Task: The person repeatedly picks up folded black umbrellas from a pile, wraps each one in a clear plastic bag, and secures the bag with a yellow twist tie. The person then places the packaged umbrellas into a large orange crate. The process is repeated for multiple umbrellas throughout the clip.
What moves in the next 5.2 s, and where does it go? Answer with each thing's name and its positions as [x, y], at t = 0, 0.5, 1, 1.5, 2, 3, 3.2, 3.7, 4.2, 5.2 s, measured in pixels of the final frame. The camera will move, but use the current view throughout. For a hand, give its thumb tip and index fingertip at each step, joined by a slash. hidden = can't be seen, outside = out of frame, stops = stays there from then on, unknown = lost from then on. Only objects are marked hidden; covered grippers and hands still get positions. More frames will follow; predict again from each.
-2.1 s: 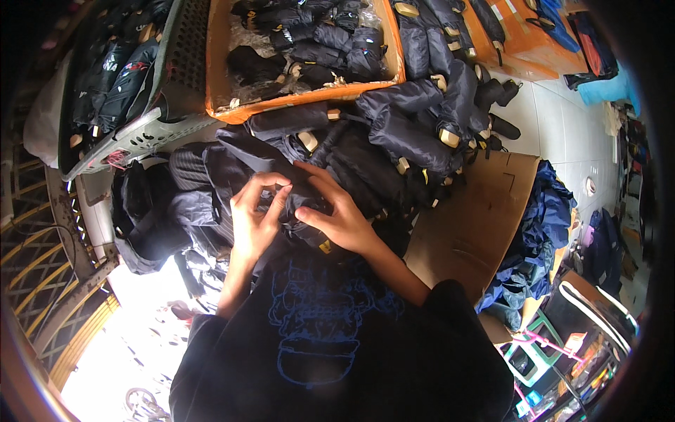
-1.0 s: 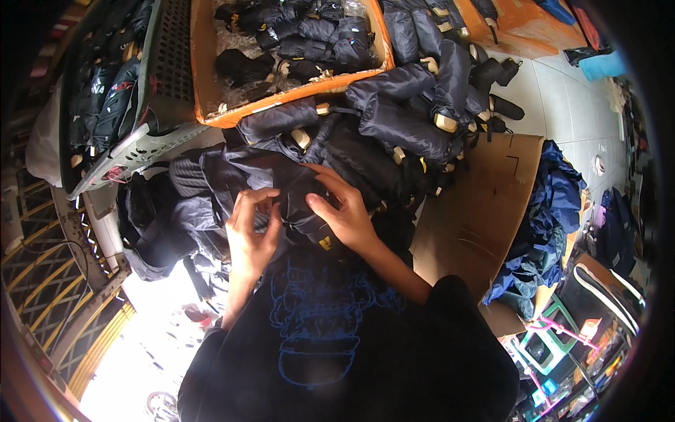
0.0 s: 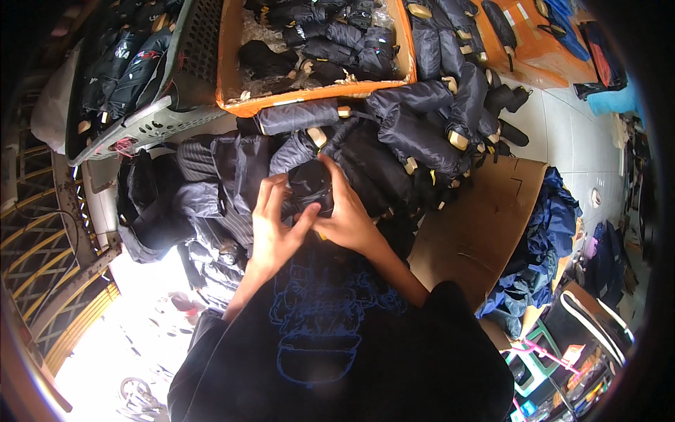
folded black umbrella with yellow tag: [311, 190] [318, 190] [323, 189] [333, 198] [337, 196] [341, 197] [343, 197] [347, 195] [338, 194] [329, 187]
left hand: [309, 205]/[292, 192] [303, 183]/[291, 176] [302, 198]/[292, 191] [309, 194]/[309, 188] [330, 213]/[323, 199] [322, 190]/[317, 184] [330, 188]/[322, 185] [329, 187]/[326, 188] [311, 191]/[312, 185] [309, 178]/[301, 177]
right hand: [302, 216]/[324, 156] [306, 212]/[324, 164] [310, 206]/[328, 167] [325, 174]/[334, 167] [327, 183]/[332, 166] [329, 201]/[335, 182] [331, 199]/[334, 178] [333, 196]/[335, 167] [334, 191]/[332, 165] [319, 206]/[326, 164]

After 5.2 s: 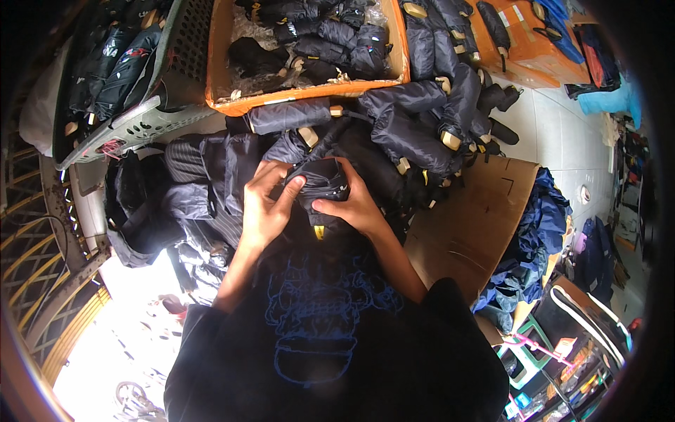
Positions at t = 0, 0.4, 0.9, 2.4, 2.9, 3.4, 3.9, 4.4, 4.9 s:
folded black umbrella with yellow tag: [323, 188] [323, 197] [331, 200] [337, 191] [326, 222] [334, 201] [332, 200] [321, 193] [314, 192]
dark fabric umbrella sleeve: hidden hidden hidden hidden [269, 156] [274, 166] [262, 181] [253, 171] [252, 168]
left hand: [302, 179]/[294, 177] [300, 194]/[300, 195] [303, 215]/[311, 200] [246, 221]/[245, 201] [274, 188]/[272, 178] [303, 187]/[301, 177] [302, 194]/[300, 178] [298, 194]/[295, 180] [286, 194]/[283, 183]
right hand: [312, 207]/[319, 164] [325, 219]/[317, 170] [340, 219]/[325, 172] [320, 210]/[322, 166] [336, 235]/[311, 198] [334, 210]/[327, 180] [326, 202]/[334, 168] [313, 200]/[319, 158] [306, 193]/[319, 155]

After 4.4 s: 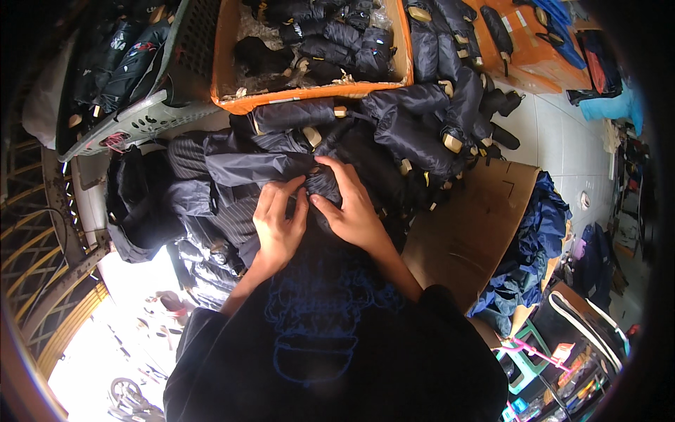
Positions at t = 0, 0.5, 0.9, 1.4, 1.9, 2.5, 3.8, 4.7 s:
folded black umbrella with yellow tag: [324, 192] [317, 191] [318, 198] [308, 205] [298, 241] [302, 254] [299, 244] [298, 251]
dark fabric umbrella sleeve: [256, 169] [256, 165] [262, 178] [276, 190] [279, 243] [284, 255] [280, 245] [273, 243]
left hand: [300, 192]/[298, 178] [289, 192]/[286, 181] [298, 202]/[295, 189] [289, 207]/[279, 172] [301, 263]/[280, 249] [305, 279]/[295, 242] [304, 257]/[288, 227] [293, 260]/[275, 244]
right hand: [315, 199]/[322, 158] [308, 192]/[322, 154] [311, 202]/[315, 162] [304, 213]/[302, 180] [310, 257]/[294, 225] [315, 266]/[288, 245] [308, 258]/[293, 236] [307, 265]/[291, 246]

